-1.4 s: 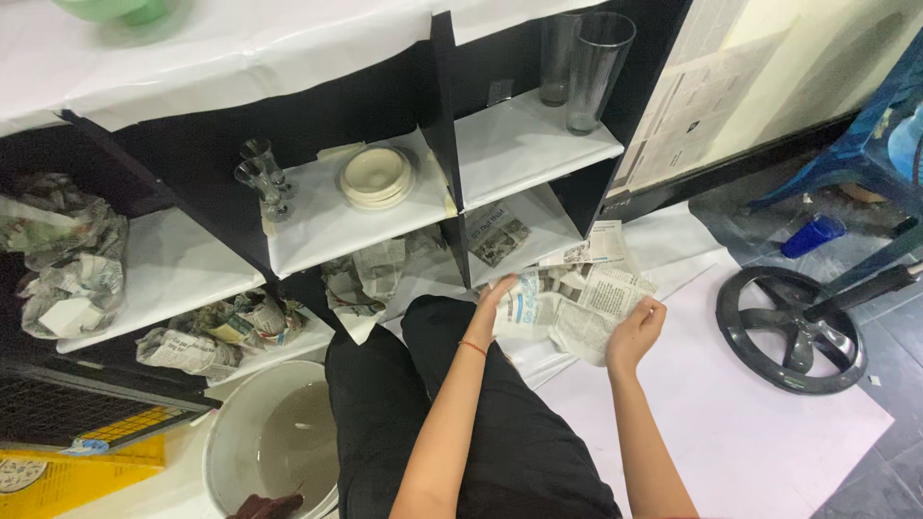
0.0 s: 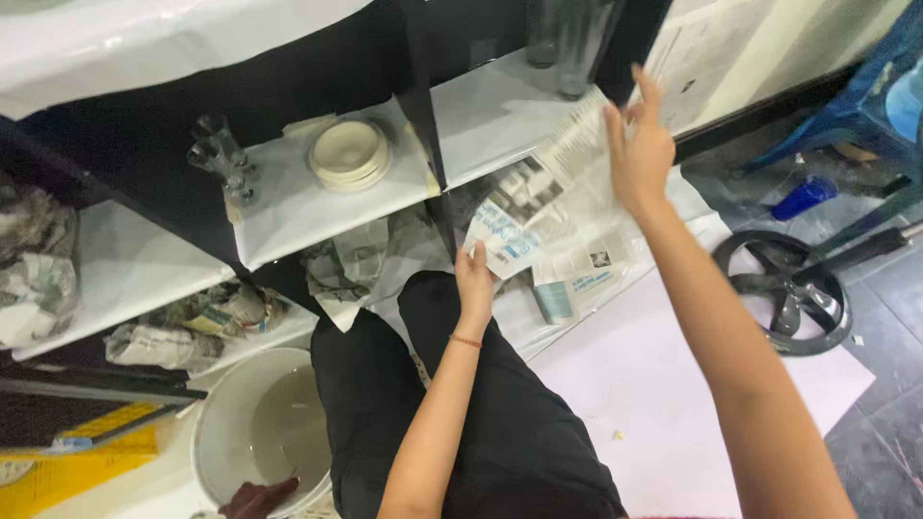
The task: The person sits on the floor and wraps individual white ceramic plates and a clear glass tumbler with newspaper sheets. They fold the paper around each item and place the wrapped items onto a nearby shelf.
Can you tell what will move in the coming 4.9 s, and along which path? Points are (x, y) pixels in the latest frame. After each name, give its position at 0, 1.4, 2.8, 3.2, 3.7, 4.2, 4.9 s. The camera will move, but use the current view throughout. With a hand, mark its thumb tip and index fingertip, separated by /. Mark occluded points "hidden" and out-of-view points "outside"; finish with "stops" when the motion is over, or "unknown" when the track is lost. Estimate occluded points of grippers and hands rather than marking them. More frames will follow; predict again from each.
white ceramic plate: (346, 148) (334, 147) (440, 320) (437, 326) (450, 328) hidden hidden
newspaper sheet: (537, 199) (345, 297) (431, 280) (490, 295) (469, 325) (472, 322) (451, 330)
left hand: (479, 242)/(483, 235) (341, 300)/(315, 266) (396, 318)/(432, 292) (399, 324)/(429, 302) (441, 335)/(474, 323) (456, 348)/(478, 351) (390, 353)/(453, 327)
right hand: (608, 111)/(643, 73) (362, 174)/(365, 163) (534, 305)/(516, 276) (564, 321)/(539, 282) (474, 364)/(480, 297) (455, 387)/(456, 321) (472, 392)/(461, 370)

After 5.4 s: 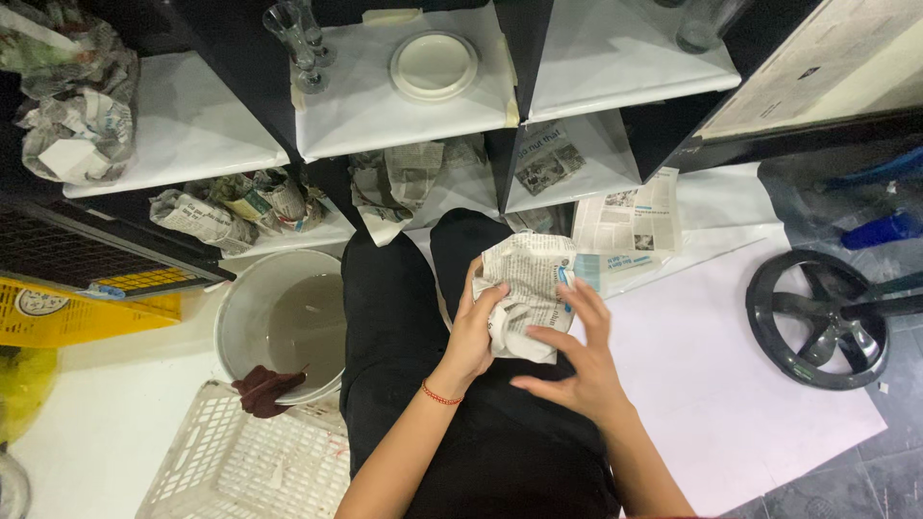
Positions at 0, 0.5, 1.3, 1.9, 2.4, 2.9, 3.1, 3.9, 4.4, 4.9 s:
newspaper sheet: (526, 293) (534, 299) (534, 317) (548, 319) (525, 288) (533, 284) (533, 289) (510, 310) (422, 302) (327, 284)
left hand: (502, 286)/(503, 251) (501, 302)/(504, 291) (521, 297)/(517, 259) (546, 315)/(537, 298) (510, 276)/(495, 287) (524, 304)/(513, 284) (519, 297)/(506, 278) (516, 318)/(508, 272) (423, 293)/(411, 262) (325, 279)/(295, 259)
right hand: (511, 382)/(529, 331) (524, 364)/(528, 342) (562, 292)/(541, 273) (554, 299)/(575, 275) (505, 362)/(508, 329) (524, 313)/(536, 314) (566, 325)/(585, 281) (535, 301)/(511, 294) (440, 284)/(438, 265) (381, 289)/(373, 256)

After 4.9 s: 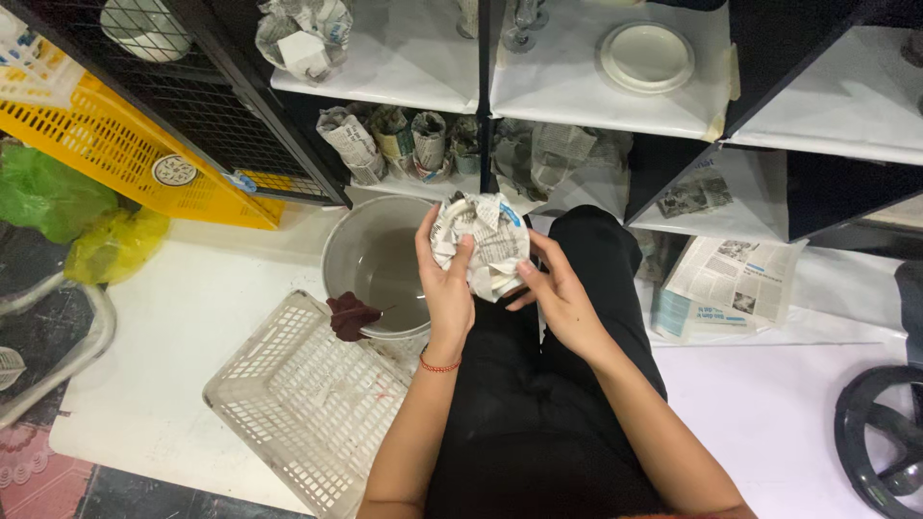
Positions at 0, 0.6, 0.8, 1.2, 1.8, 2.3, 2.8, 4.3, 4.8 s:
newspaper sheet: (482, 245) (425, 41) (421, 16) outside outside stops
newspaper sheet: (694, 190) (694, 190) (694, 190) (694, 190) (694, 190) (702, 196) (717, 213) (626, 289) (613, 299)
left hand: (468, 237)/(442, 206) (406, 35)/(376, 22) (402, 20)/outside (419, 5)/outside (553, 181)/(520, 142) (687, 251)/(687, 233) (681, 232)/(670, 225) (531, 264)/(541, 281) (536, 259)/(539, 268)
right hand: (522, 267)/(519, 231) (467, 191)/(467, 144) (451, 176)/(451, 130) (459, 170)/(458, 128) (618, 198)/(611, 188) (666, 226)/(692, 201) (770, 232)/(749, 232) (736, 334)/(730, 327) (715, 363)/(699, 356)

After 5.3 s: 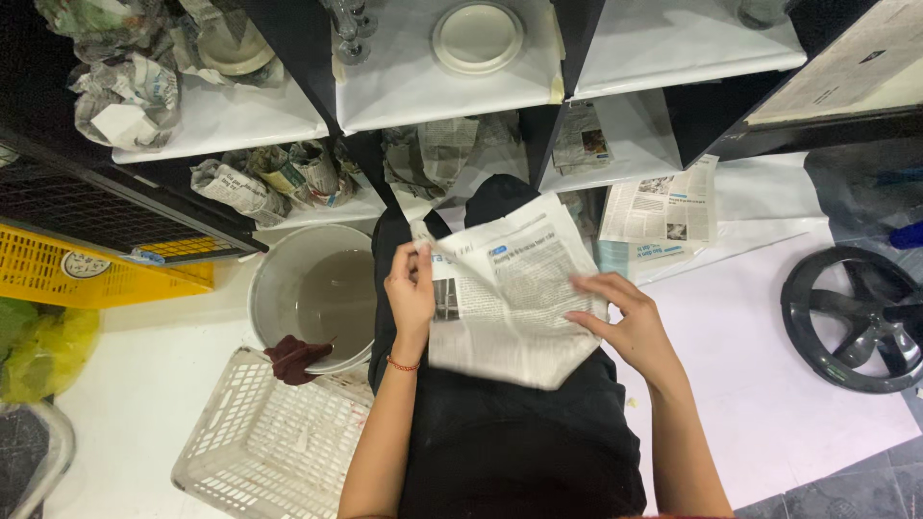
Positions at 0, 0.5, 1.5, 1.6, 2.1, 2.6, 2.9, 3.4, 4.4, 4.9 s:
white ceramic plate: (477, 37) (477, 37) (488, 44) (493, 51) (525, 261) (531, 292) (518, 299) (531, 297) hidden hidden
newspaper sheet: (508, 296) (498, 257) (508, 307) (507, 308) (499, 307) (503, 303) (508, 311) (535, 309) (519, 329) (524, 337)
left hand: (428, 248)/(429, 248) (452, 262)/(428, 242) (574, 366)/(563, 283) (573, 365)/(562, 283) (566, 347)/(554, 295) (430, 289)/(395, 272) (454, 293)/(457, 284) (545, 356)/(540, 307) (542, 359)/(528, 318) (518, 317)/(526, 287)
right hand: (570, 320)/(573, 284) (590, 292)/(551, 272) (502, 80)/(493, 64) (510, 81)/(503, 69) (545, 300)/(542, 283) (543, 330)/(532, 320) (528, 343)/(516, 329) (592, 259)/(584, 245) (538, 314)/(545, 307) (535, 332)/(534, 322)

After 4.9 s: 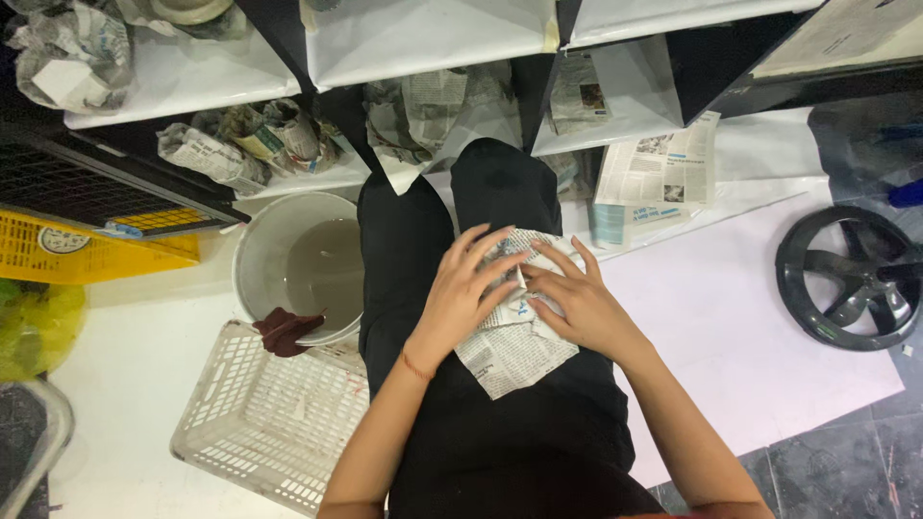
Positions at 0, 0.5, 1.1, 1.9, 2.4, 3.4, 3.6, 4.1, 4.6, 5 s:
newspaper sheet: (185, 20) (185, 20) (185, 20) (185, 20) (185, 20) (185, 20) outside outside outside outside
newspaper sheet: (519, 310) (532, 305) (524, 300) (515, 284) (510, 277) (287, 161) (285, 158) (250, 109) (270, 120) (251, 92)
left hand: (513, 289)/(521, 258) (530, 284)/(528, 257) (511, 282)/(514, 250) (516, 283)/(520, 253) (506, 285)/(489, 242) (238, 74)/(217, 48) (250, 64)/(222, 17) (241, 33)/(221, 19) (235, 42)/(235, 30) (214, 32)/(212, 31)
right hand: (531, 304)/(530, 294) (578, 312)/(568, 268) (509, 344)/(516, 286) (531, 288)/(538, 285) (511, 259)/(530, 217) (313, 151)/(318, 158) (312, 145)/(316, 154) (286, 109)/(278, 113) (308, 131)/(301, 131) (257, 113)/(252, 104)

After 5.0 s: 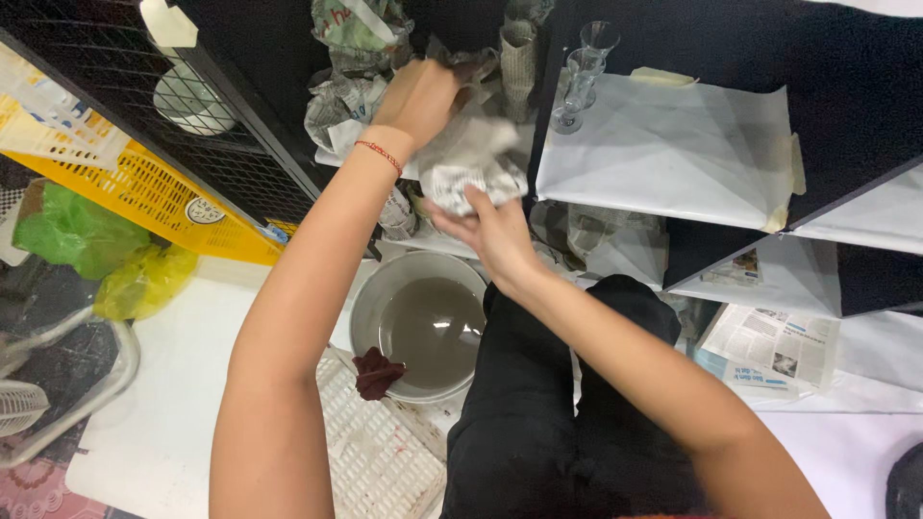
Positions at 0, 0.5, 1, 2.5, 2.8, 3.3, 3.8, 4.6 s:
newspaper sheet: (464, 72) (451, 52) (452, 55) (497, 84) stops
newspaper sheet: (473, 170) (474, 111) (477, 95) (439, 98) hidden hidden hidden hidden
newspaper sheet: (731, 268) (731, 268) (731, 268) (731, 268) (719, 268) (738, 287) (873, 396) (916, 462)
left hand: (447, 96)/(446, 93) (448, 95)/(465, 60) (445, 99)/(442, 101) (654, 287)/(661, 252) (716, 325)/(732, 307) (732, 307)/(703, 292) (820, 400)/(831, 364) (876, 496)/(891, 434)
right hand: (472, 191)/(464, 175) (456, 131)/(449, 127) (463, 114)/(454, 103) (741, 299)/(736, 293) (698, 285)/(741, 268) (757, 323)/(751, 324) (874, 459)/(874, 435) (877, 484)/(871, 475)

